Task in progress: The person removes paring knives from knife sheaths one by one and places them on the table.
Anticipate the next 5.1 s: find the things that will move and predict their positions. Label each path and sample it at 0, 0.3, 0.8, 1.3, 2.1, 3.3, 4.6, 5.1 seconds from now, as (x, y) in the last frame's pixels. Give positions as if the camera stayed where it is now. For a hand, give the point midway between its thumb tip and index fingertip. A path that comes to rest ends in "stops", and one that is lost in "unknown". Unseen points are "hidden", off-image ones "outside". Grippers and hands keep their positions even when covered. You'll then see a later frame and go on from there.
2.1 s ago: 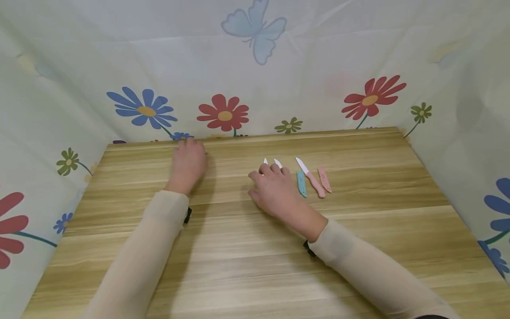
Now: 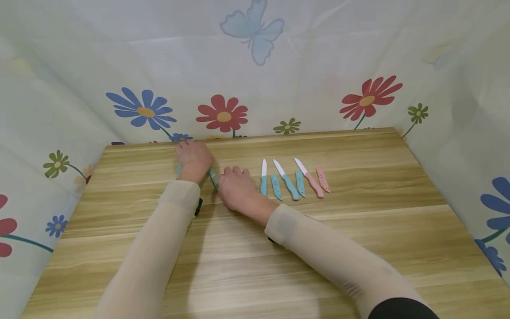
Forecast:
green-handled paring knife: (210, 171) (214, 166) (220, 162) (225, 161) (239, 163) (260, 171) stops
green knife sheath: (215, 182) (218, 176) (227, 173) (236, 174) (254, 170) (276, 169) stops
left hand: (196, 151) (200, 151) (206, 147) (210, 144) (216, 151) (232, 169) (232, 158) (246, 163)
right hand: (219, 191) (223, 186) (229, 182) (238, 181) (257, 174) (275, 170) stops

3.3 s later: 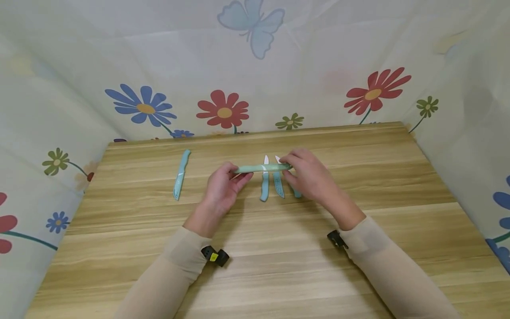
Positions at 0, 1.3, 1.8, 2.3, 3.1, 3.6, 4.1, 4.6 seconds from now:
green-handled paring knife: (261, 168) (261, 167) (262, 167) (261, 169) (261, 171) (264, 177) stops
green knife sheath: (277, 167) (279, 166) (278, 166) (277, 168) (278, 170) (279, 178) stops
left hand: (233, 167) (233, 156) (246, 161) (253, 171) (250, 172) (254, 178) stops
right hand: (277, 167) (278, 168) (278, 168) (277, 170) (276, 171) (270, 177) stops

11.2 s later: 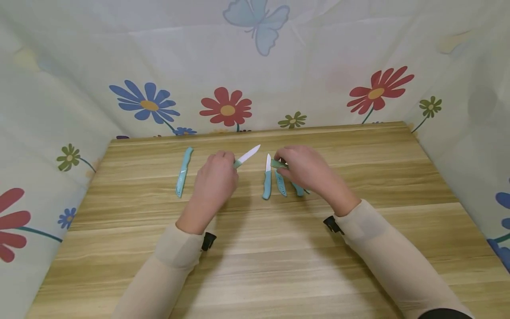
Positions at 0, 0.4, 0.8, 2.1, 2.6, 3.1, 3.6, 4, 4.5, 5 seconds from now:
green-handled paring knife: (238, 162) (233, 161) (235, 166) (240, 170) (243, 173) (243, 176) (244, 176) (243, 159) stops
green knife sheath: (280, 165) (267, 164) (258, 165) (257, 190) (255, 187) (256, 183) stops
left hand: (229, 168) (227, 169) (230, 172) (235, 180) (237, 180) (240, 182) (240, 180) (235, 168) (220, 157) (198, 151)
right hand: (271, 167) (260, 164) (252, 165) (248, 174) (251, 175) (257, 175) (255, 174) (252, 171) (242, 172) (231, 177)

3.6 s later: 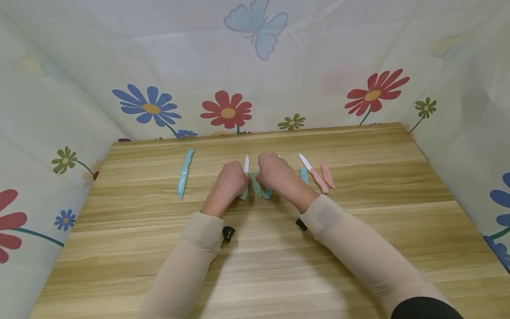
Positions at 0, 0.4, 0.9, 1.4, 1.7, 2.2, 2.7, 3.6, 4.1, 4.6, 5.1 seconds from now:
light blue paring knife with sheath: (185, 173) (185, 173) (185, 173) (185, 173) (185, 173) (185, 175) (188, 175) (201, 168) (201, 169) (205, 162) (217, 158)
left hand: (241, 181) (236, 169) (221, 159) (199, 153) (189, 152) (187, 153) (184, 153) (188, 159) (190, 158) (191, 148) (201, 143)
right hand: (255, 175) (252, 172) (243, 173) (232, 178) (230, 180) (228, 181) (225, 181) (214, 191) (217, 186) (220, 181) (234, 177)

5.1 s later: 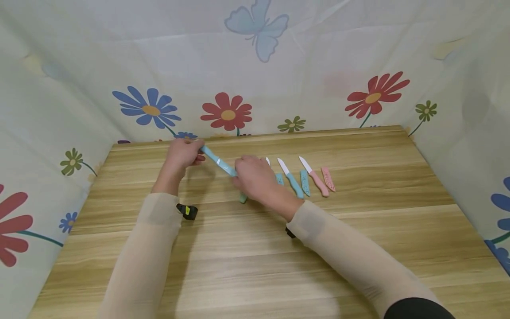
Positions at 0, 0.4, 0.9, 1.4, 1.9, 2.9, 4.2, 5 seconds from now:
light blue paring knife with sheath: (217, 159) (226, 159) (241, 160) (256, 161) (267, 166) (270, 170) stops
left hand: (201, 145) (208, 144) (217, 148) (229, 153) (239, 160) (244, 166) (258, 172) (254, 173)
right hand: (234, 179) (243, 174) (258, 168) (273, 165) (282, 168) (284, 170) stops

